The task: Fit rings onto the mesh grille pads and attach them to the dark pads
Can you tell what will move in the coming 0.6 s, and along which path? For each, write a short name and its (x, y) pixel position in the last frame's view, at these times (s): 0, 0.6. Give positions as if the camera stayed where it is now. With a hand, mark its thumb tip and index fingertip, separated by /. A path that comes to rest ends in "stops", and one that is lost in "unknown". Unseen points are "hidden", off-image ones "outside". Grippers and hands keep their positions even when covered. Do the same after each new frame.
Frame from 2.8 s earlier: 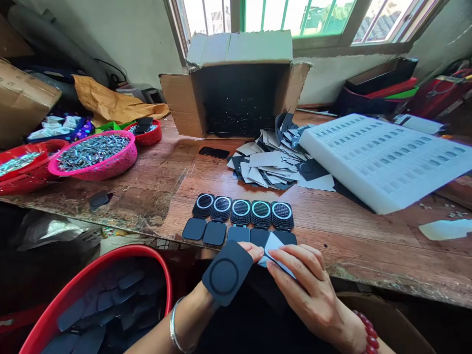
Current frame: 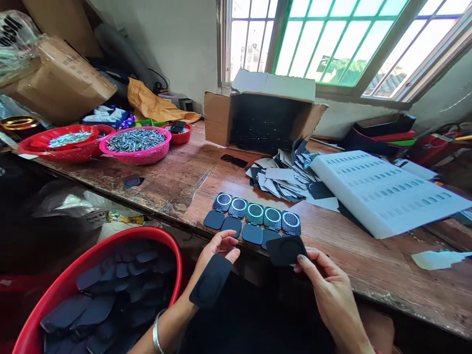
black adhesive cover with embossed ring: (211, 281) (253, 269)
black adhesive cover with embossed ring: (286, 251) (304, 194)
left hand: (239, 252)/(236, 236) (278, 248)/(280, 249)
right hand: (298, 256)/(297, 258) (294, 239)/(306, 201)

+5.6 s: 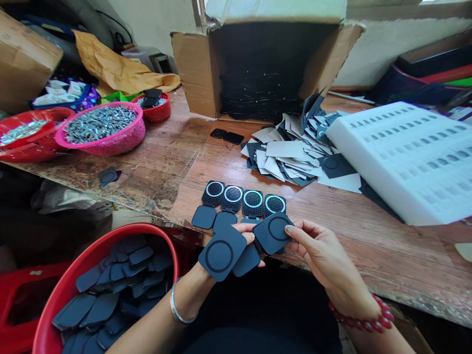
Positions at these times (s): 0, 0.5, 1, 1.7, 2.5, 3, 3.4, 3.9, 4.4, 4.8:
black adhesive cover with embossed ring: hidden hidden (223, 255) (225, 258) (227, 263) (228, 269) (229, 273) (223, 264) (187, 244) (162, 216)
black adhesive cover with embossed ring: (274, 233) (274, 233) (275, 234) (275, 235) (276, 235) (277, 237) (275, 236) (272, 233) (230, 206) (190, 189)
hinged mesh grille pad with ring: hidden hidden (258, 249) (258, 250) (261, 251) (262, 254) (261, 255) (258, 252) (223, 227) (186, 204)
right hand: (284, 225)/(290, 235) (284, 225)/(289, 236) (285, 226)/(291, 237) (285, 228)/(290, 239) (289, 230)/(291, 243) (292, 231)/(295, 247) (286, 227)/(296, 245) (280, 228)/(290, 223) (282, 207)/(274, 222) (259, 224)/(259, 231)

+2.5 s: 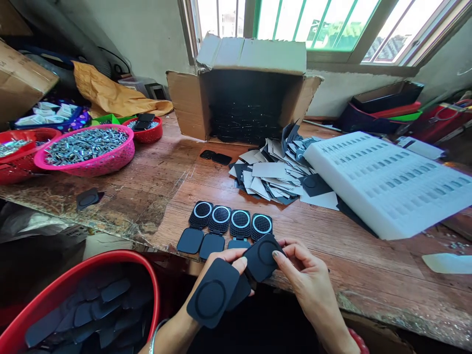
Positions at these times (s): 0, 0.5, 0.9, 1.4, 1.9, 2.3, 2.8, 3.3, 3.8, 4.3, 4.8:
black adhesive cover with embossed ring: (213, 293) (214, 300) (214, 304) (208, 295) (170, 273) (145, 242) (142, 254) (192, 304) (141, 228) (182, 260) (212, 285)
black adhesive cover with embossed ring: (263, 257) (264, 259) (262, 258) (259, 255) (218, 228) (178, 211) (190, 212) (234, 246) (165, 208) stops
hinged mesh grille pad with ring: (249, 276) (249, 280) (248, 280) (245, 277) (210, 252) (173, 227) (183, 234) (228, 274) (163, 219) stops
left hand: (252, 259)/(258, 254) (254, 262)/(260, 255) (252, 263)/(259, 257) (249, 258)/(254, 253) (213, 239)/(218, 237) (171, 216)/(175, 210) (181, 220)/(184, 214) (227, 260)/(223, 248) (163, 211)/(154, 205) (206, 230)/(201, 215) (215, 255)/(223, 240)
right hand: (274, 252)/(277, 265) (276, 252)/(281, 269) (271, 248)/(282, 267) (266, 250)/(276, 243) (266, 228)/(261, 243) (245, 246)/(246, 253) (233, 249)/(235, 244) (239, 236)/(241, 254) (300, 251)/(287, 254) (240, 281)/(237, 280) (202, 349)/(188, 337)

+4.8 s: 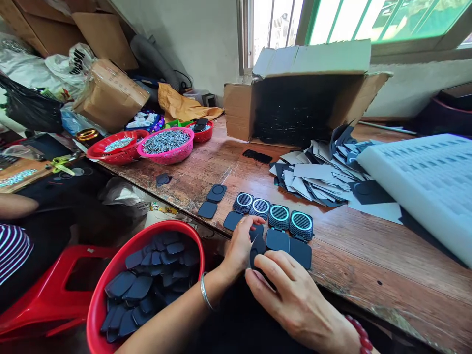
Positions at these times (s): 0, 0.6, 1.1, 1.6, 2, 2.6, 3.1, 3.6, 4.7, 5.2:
black adhesive cover with embossed ring: (257, 253) (286, 230) (294, 220) (298, 224) (297, 231) (293, 234) stops
hinged mesh grille pad with ring: (238, 211) (238, 211) (237, 212) (235, 212) (271, 242) (273, 247) stops
left hand: (256, 235)/(264, 224) (243, 211)/(235, 204) (238, 218)/(235, 206) (241, 208)/(237, 205) (277, 240)/(284, 233) (278, 244)/(288, 238) stops
right hand: (257, 283)/(244, 276) (302, 246)/(303, 246) (306, 226)/(311, 222) (312, 224)/(313, 232) (308, 228)/(310, 237) (304, 230)/(303, 237) stops

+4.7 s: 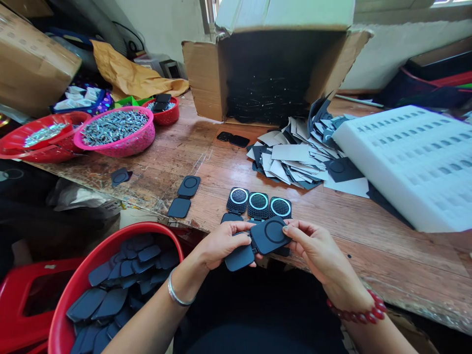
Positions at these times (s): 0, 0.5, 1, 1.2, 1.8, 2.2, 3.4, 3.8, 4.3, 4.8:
black adhesive cover with embossed ring: (271, 235) (270, 235) (268, 233) (266, 232) (267, 235) (267, 237) (188, 185) stops
hinged mesh grille pad with ring: (251, 247) (251, 247) (250, 246) (250, 245) (252, 249) (252, 252) (184, 196) stops
black and white backing sheet: (344, 169) (344, 169) (344, 169) (344, 169) (344, 169) (344, 169) (344, 169) (342, 167) (310, 183) (253, 212)
left hand: (257, 243)/(268, 232) (258, 243)/(267, 231) (260, 235)/(261, 225) (260, 234)/(262, 226) (261, 237)/(264, 228) (259, 240)/(267, 232) (184, 190)/(182, 186) (236, 221)/(236, 215) (251, 205)/(269, 219) (266, 225)/(265, 213)
right hand: (280, 225)/(282, 229) (280, 226)/(284, 231) (279, 225)/(286, 237) (278, 226)/(284, 237) (279, 227)/(285, 239) (279, 228)/(287, 241) (331, 193)/(325, 194) (334, 176)/(341, 176) (333, 209)/(329, 191) (270, 222)/(265, 204)

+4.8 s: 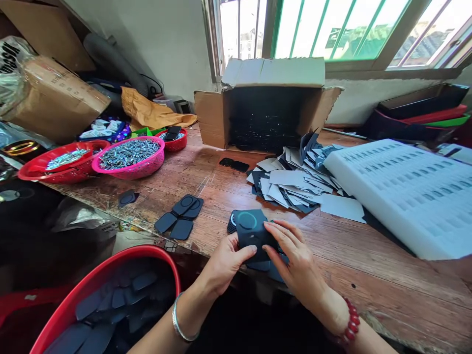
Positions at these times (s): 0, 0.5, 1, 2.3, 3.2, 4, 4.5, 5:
black and white backing sheet: (252, 234) (245, 241) (247, 242) (263, 242) (283, 265) outside hidden hidden
black adhesive cover with embossed ring: (254, 246) (246, 252) (250, 246) (261, 295) (237, 278) (266, 325) (279, 321) (224, 288)
black adhesive cover with embossed ring: (250, 221) (245, 228) hidden (265, 225) (315, 248) outside outside (269, 260)
left hand: (265, 248)/(265, 235) (244, 226)/(257, 237) (250, 241)/(251, 236) (259, 231)/(255, 235) (271, 256)/(272, 254) (314, 321)/(304, 306) (338, 335)/(321, 328) (262, 260)/(258, 267)
right hand: (269, 245)/(263, 227) (263, 243)/(252, 237) (261, 239)/(260, 235) (286, 298)/(295, 306) (329, 237)/(328, 247) outside outside (289, 277)/(281, 257)

